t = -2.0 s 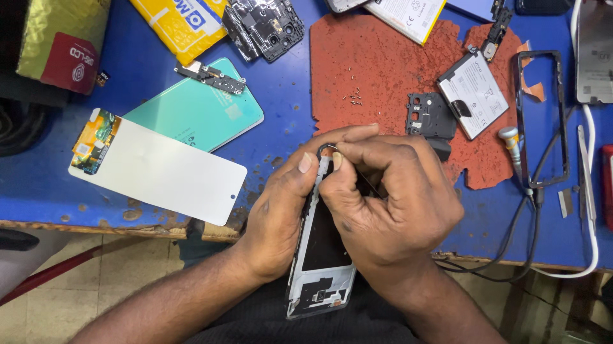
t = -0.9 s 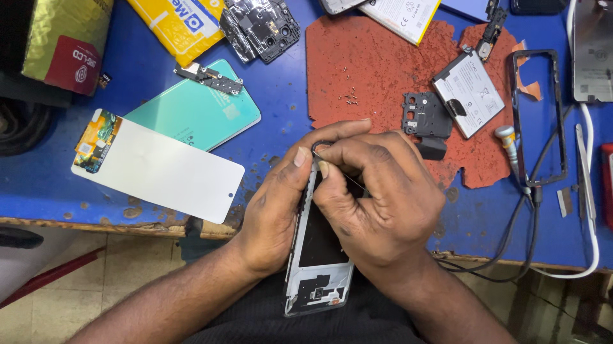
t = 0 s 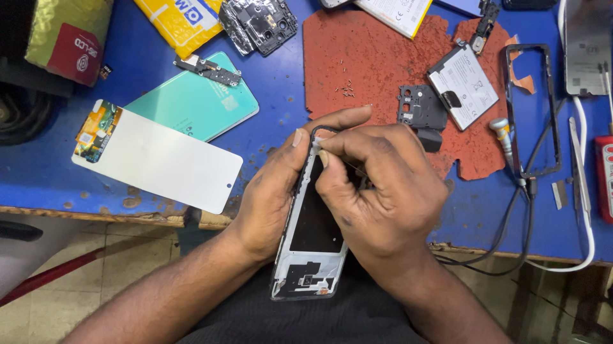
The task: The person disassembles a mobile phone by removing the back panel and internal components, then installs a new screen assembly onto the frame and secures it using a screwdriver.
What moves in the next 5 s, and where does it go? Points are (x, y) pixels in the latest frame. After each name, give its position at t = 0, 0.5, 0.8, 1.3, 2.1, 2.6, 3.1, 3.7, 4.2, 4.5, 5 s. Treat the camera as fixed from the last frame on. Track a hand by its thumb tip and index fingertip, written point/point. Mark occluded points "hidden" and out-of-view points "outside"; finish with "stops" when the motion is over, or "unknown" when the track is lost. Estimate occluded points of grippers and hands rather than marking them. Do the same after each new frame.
black and silver phone midframe: (318, 216) (318, 217) (315, 216) (316, 215) (322, 195) (321, 173) (317, 169) (317, 170) (337, 190) (389, 169) (367, 175)
thin metal scraping blade: (345, 164) (344, 170) (339, 177) (336, 190) (318, 225) (303, 254) hidden hidden hidden hidden hidden
left hand: (295, 126)/(359, 116) (299, 129)/(363, 121) (297, 129)/(360, 124) (301, 128)/(361, 125) (297, 109)/(359, 115) (292, 78)/(355, 81) (286, 72)/(350, 76) (299, 78)/(356, 89) (325, 75)/(392, 86) (279, 204)/(341, 107) (329, 229)/(339, 113)
right hand: (328, 150)/(336, 140) (323, 156)/(332, 148) (321, 163)/(329, 156) (316, 176)/(326, 169) (294, 216)/(306, 206) (283, 241)/(295, 233) (281, 257)/(284, 254) (278, 263)/(276, 253) (389, 252)/(391, 239) (423, 233)/(427, 224) (406, 222)/(412, 211)

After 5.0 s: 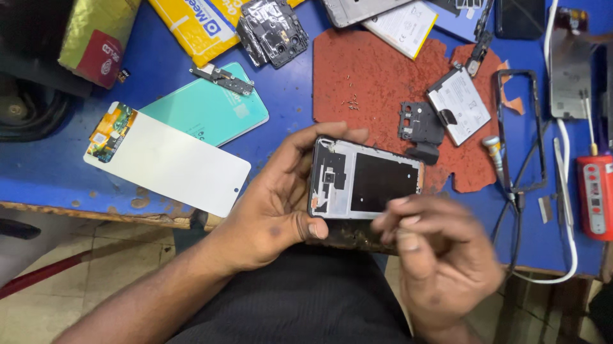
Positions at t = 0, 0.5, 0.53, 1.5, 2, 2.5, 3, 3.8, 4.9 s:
black and silver phone midframe: (366, 181) (361, 178) (361, 177) (361, 175) (358, 175) (357, 175) (359, 172) stops
thin metal scraping blade: hidden hidden hidden hidden (356, 163) (357, 164) (359, 160) (354, 165) (322, 199)
left hand: (331, 231)/(339, 123) (336, 218)/(335, 120) (336, 218)/(335, 121) (337, 220)/(335, 125) (335, 217)/(337, 123) (333, 217)/(336, 127) (325, 214)/(338, 123) (326, 212)/(335, 121) (313, 202)/(335, 115)
right hand: (402, 227)/(407, 217) (343, 146)/(351, 135) (342, 146)/(351, 134) (340, 144)/(353, 136) (339, 146)/(349, 138) (339, 146)/(346, 138) (339, 146)/(349, 135) (336, 152)/(342, 143) (313, 194)/(321, 184)

